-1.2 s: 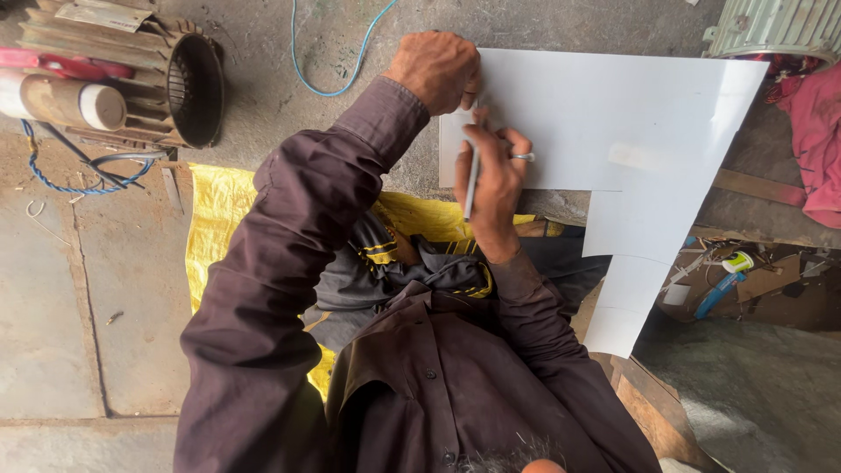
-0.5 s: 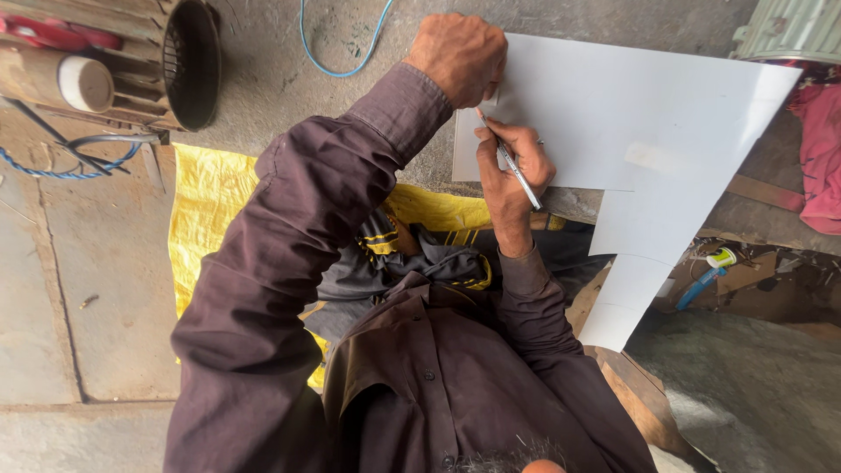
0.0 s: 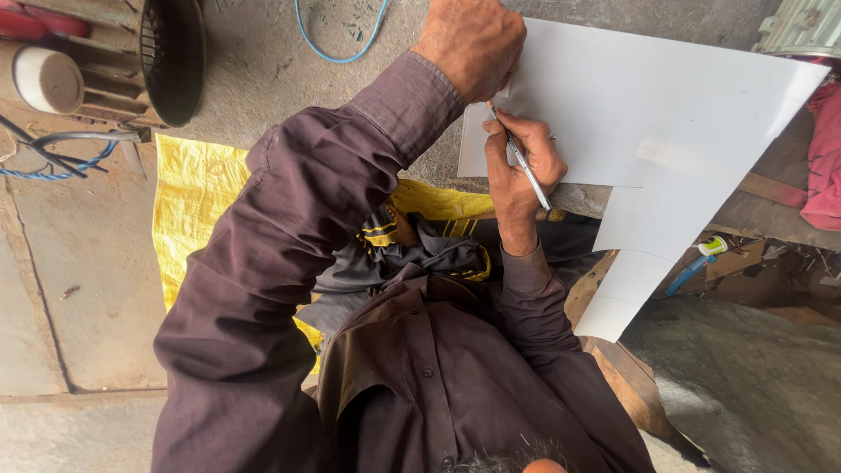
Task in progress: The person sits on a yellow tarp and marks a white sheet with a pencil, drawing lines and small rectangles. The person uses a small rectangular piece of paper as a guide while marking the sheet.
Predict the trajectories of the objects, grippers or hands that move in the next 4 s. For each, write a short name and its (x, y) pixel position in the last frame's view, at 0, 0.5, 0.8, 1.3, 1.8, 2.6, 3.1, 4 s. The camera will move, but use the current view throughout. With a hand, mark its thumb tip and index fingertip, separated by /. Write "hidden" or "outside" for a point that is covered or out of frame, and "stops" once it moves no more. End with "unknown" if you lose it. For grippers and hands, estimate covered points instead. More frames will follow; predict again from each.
silver pencil: (522, 159) (521, 159) (514, 160) (518, 160) (572, 167) (483, 141) (499, 138) (519, 163)
small rectangular paper piece: (503, 89) (505, 87) (502, 89) (503, 89) (499, 86) (465, 50) hidden hidden
left hand: (492, 70)/(476, 64) (491, 73)/(476, 67) (489, 74)/(477, 68) (482, 77)/(482, 71) (478, 72)/(491, 73) (438, 72)/(444, 45) (414, 85)/(427, 68) (464, 179)/(478, 144)
right hand: (494, 124)/(501, 118) (499, 125)/(504, 118) (489, 126)/(497, 118) (492, 125)/(500, 119) (552, 136)/(549, 128) (482, 125)/(485, 104) (500, 127)/(502, 100) (514, 153)/(517, 123)

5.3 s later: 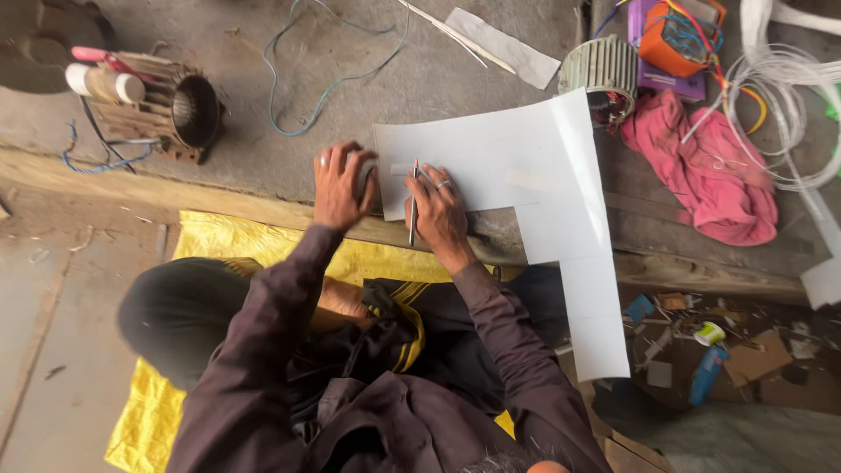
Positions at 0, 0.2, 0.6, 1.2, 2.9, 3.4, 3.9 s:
left hand: (374, 185)/(371, 160) (407, 304)/(399, 280) (422, 382)/(405, 375) (403, 360)/(401, 361) (386, 192)/(387, 167) stops

